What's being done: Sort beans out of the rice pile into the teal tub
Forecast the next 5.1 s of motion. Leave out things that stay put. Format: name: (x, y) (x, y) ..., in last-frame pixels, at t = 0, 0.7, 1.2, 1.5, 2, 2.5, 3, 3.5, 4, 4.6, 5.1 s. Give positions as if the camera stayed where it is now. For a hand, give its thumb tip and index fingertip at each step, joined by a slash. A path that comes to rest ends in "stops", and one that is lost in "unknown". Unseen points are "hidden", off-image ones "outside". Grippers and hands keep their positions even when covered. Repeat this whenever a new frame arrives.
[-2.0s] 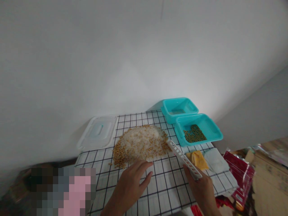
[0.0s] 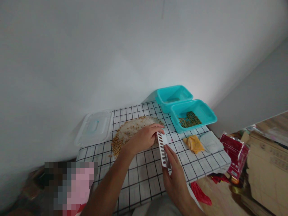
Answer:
white slotted plastic scraper: (163, 149) (165, 141) (153, 137) (155, 138) (167, 142) (204, 190) (180, 178) (162, 160) (189, 148) (178, 152) (167, 154)
left hand: (156, 133)/(166, 135) (149, 152)/(151, 148) (144, 153)/(144, 148) (145, 152)/(145, 147) (148, 147)/(149, 142) (179, 168)/(182, 166) (161, 195)/(166, 192) (144, 175)/(147, 171) (172, 135)/(175, 133) (165, 133)/(170, 131) (160, 137)/(166, 133)
right hand: (167, 164)/(165, 146) (175, 139)/(175, 130) (163, 129)/(160, 120) (166, 130)/(163, 122) (184, 146)/(179, 138) (213, 204)/(208, 188) (193, 171)/(186, 162) (176, 155)/(170, 148) (197, 161)/(194, 150) (183, 164)/(180, 150) (171, 175)/(168, 159)

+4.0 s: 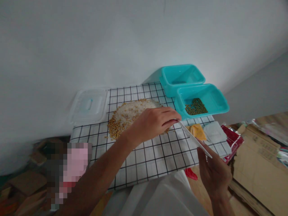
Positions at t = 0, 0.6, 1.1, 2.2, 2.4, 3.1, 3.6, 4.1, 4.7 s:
white slotted plastic scraper: (194, 139) (181, 140) (168, 142) (187, 151) (185, 177) (188, 160) (205, 157) (194, 142) (178, 144)
left hand: (177, 122)/(181, 121) (168, 120)/(174, 117) (162, 123)/(169, 119) (165, 144)/(172, 140) (161, 197)/(171, 196) (167, 178)/(171, 176) (159, 165)/(164, 158) (125, 167)/(128, 162) (126, 167)/(130, 160)
right hand: (199, 152)/(199, 141) (183, 153)/(182, 139) (169, 162)/(169, 147) (198, 168)/(192, 156) (204, 177)/(200, 177) (203, 154)/(204, 153) (205, 168)/(201, 157) (194, 153)/(193, 146) (179, 155)/(177, 144)

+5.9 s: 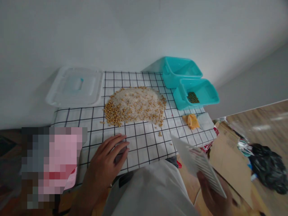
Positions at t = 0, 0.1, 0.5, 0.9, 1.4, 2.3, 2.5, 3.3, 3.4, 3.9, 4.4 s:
white slotted plastic scraper: (197, 163) (194, 171) (192, 161) (180, 151) (171, 141) (170, 127) (174, 128) (171, 152) (170, 145) (177, 156) (173, 131)
right hand: (201, 174)/(198, 164) (198, 176)/(192, 168) (207, 161)/(201, 157) (187, 148)/(186, 144) (177, 136)/(176, 134) (174, 125)/(171, 125) (179, 125)/(178, 124) (180, 149)/(176, 146) (178, 143)/(175, 141) (188, 154)/(183, 151) (177, 131)/(173, 130)

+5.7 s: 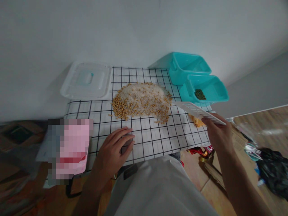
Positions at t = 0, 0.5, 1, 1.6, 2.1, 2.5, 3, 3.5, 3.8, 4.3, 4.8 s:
white slotted plastic scraper: (198, 112) (193, 114) (177, 111) (178, 116) (180, 112) (169, 108) (167, 108) (169, 110) (169, 115) (204, 121) (246, 149)
left hand: (132, 143)/(135, 137) (132, 143)/(135, 138) (132, 143)/(135, 137) (132, 143)/(136, 137) (158, 118)/(159, 108) (153, 115)/(154, 110) (153, 117)/(153, 112) (153, 119)/(155, 114) (151, 121)/(154, 116) (176, 114)/(185, 107) (199, 108)/(201, 92)
right hand: (202, 118)/(201, 114) (194, 116)/(192, 114) (184, 112)/(181, 111) (186, 117)/(183, 116) (188, 114)/(183, 111) (183, 106)/(183, 101) (179, 106)/(180, 101) (180, 110)/(180, 106) (181, 116)/(180, 112) (205, 126)/(203, 116) (246, 159)/(250, 154)

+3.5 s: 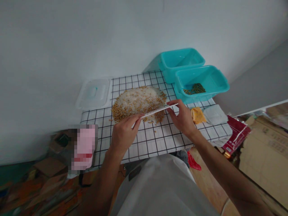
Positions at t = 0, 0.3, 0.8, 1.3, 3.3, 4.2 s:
white slotted plastic scraper: (157, 110) (158, 114) (182, 117) (261, 147) hidden (195, 140)
teal tub with green beans: (201, 83) (201, 83) (201, 83) (201, 83) outside (163, 174)
left hand: (141, 120)/(143, 115) (139, 122)/(143, 117) (151, 113)/(158, 106) (189, 104)/(188, 86) outside/(137, 208) (142, 172)/(149, 165)
right hand: (169, 109)/(169, 104) (170, 114)/(169, 110) (189, 123)/(183, 113) (261, 160)/(269, 153) unknown

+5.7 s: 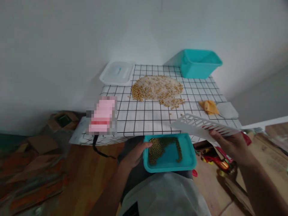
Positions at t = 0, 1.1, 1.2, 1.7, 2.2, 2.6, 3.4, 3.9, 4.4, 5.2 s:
white slotted plastic scraper: (205, 128) (198, 111) (194, 109) (191, 133) (198, 103) (196, 103) (192, 107) (195, 120) (193, 109) (180, 97)
teal tub with green beans: (169, 153) (172, 150) stops
left hand: (153, 143)/(157, 139) (156, 139)/(160, 137) (156, 139)/(160, 137) (156, 138)/(161, 137) stops
right hand: (210, 132)/(207, 125) (204, 118)/(200, 112) (200, 114)/(195, 109) (202, 137)/(194, 133) (206, 106)/(200, 103) (203, 106)/(197, 103) (199, 110)/(193, 107) (202, 125)/(196, 121) (198, 112)/(194, 108) (186, 100)/(181, 98)

